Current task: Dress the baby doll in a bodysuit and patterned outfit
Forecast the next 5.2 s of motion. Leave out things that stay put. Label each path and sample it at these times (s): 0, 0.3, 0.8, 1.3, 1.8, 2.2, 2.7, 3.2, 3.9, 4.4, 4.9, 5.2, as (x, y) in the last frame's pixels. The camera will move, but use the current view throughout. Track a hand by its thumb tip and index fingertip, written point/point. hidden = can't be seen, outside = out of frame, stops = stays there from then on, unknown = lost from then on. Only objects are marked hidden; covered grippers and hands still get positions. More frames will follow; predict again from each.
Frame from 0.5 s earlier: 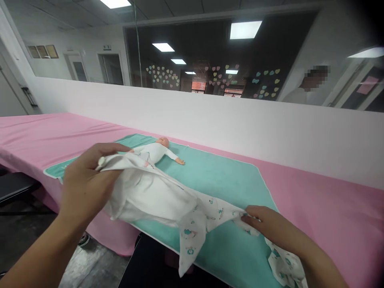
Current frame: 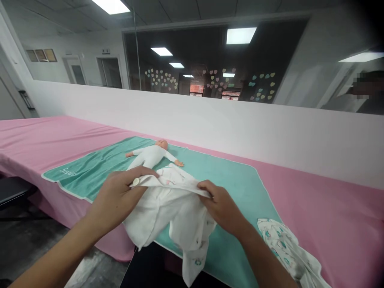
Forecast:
white baby shirt with teal pattern: (171, 212) (199, 230) (186, 236) (198, 200) (206, 190) (205, 186) (204, 184) stops
left hand: (144, 181)/(155, 175) (179, 203)/(182, 177) (175, 190)/(169, 195) unknown
right hand: (197, 192)/(194, 195) (191, 186)/(191, 197) (227, 208)/(234, 209) (233, 181)/(240, 187) (228, 173)/(231, 180) (225, 173)/(226, 175) (207, 177)/(211, 173) (214, 175)/(216, 166) (207, 180)/(206, 173) (204, 184)/(208, 178) (215, 200)/(216, 192) (243, 199)/(248, 199)

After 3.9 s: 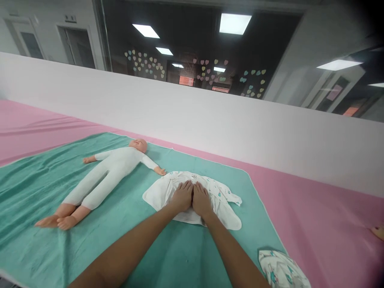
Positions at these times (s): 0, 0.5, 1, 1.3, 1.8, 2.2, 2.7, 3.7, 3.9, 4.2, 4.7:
baby doll with white body: (121, 165) (121, 165) (121, 165) (121, 165) (121, 165) (121, 165) (121, 165) (115, 161) (122, 158) (178, 175) (201, 199)
left hand: (191, 194)/(194, 185) (188, 203)/(187, 192) (168, 210)/(166, 199) (147, 200)/(139, 198) (146, 199)/(144, 197) (140, 204)/(142, 195) (109, 198)/(115, 187) (73, 180)/(89, 165) (77, 180)/(93, 163) (144, 215)/(152, 180) (185, 236)/(187, 203)
right hand: (194, 195)/(193, 184) (191, 203)/(196, 193) (205, 229)/(206, 215) (240, 224)/(245, 221) (242, 221)/(242, 215) (245, 225)/(243, 219) (198, 222)/(194, 214) (128, 141)/(128, 144) (133, 138)/(132, 140) (186, 149)/(180, 153) (212, 176)/(210, 173)

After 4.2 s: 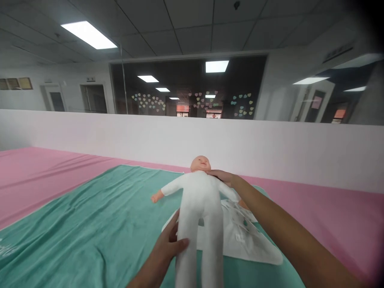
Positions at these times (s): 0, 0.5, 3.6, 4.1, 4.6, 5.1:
baby doll with white body: (201, 198) (227, 223) stops
white baby shirt with teal pattern: (235, 232) (235, 232) (235, 232) (235, 232) (235, 232) (178, 258)
left hand: (187, 240)/(182, 206) (226, 262)/(217, 227) (219, 254)/(214, 241) (218, 254)/(214, 241) (209, 243)/(209, 236) (207, 245)/(210, 236)
right hand: (206, 172)/(200, 177) (232, 196)/(229, 194) unknown

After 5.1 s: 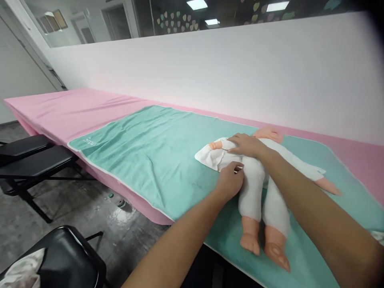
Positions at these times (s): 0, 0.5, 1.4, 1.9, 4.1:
baby doll with white body: (259, 170) (265, 167) (267, 168) (265, 166) (264, 158)
white baby shirt with teal pattern: (222, 160) (224, 154) (229, 159) (226, 155) (298, 177)
left hand: (241, 171)/(245, 166) (236, 168)/(241, 160) (224, 128)/(223, 128) (253, 142)/(254, 141) (260, 143)/(263, 139)
right hand: (229, 150)/(228, 141) (246, 131)/(245, 125) (234, 141)/(234, 138) (243, 142)/(239, 139) (280, 163)/(275, 151)

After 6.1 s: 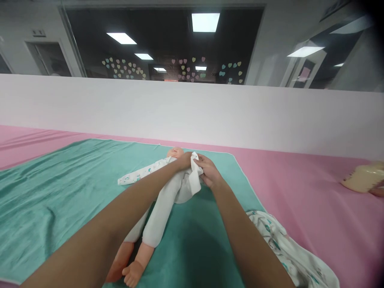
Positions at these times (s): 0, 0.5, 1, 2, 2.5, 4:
baby doll with white body: (166, 179) (168, 182) (165, 184) (160, 189) stops
white baby shirt with teal pattern: (190, 180) (173, 177) (169, 177) stops
white baby pants with teal pattern: (290, 250) (290, 250) (290, 250) outside outside hidden
right hand: (193, 160)/(192, 155) (174, 176)/(170, 180) (180, 190)/(179, 181) (273, 253)/(277, 265) outside/(177, 287) unknown

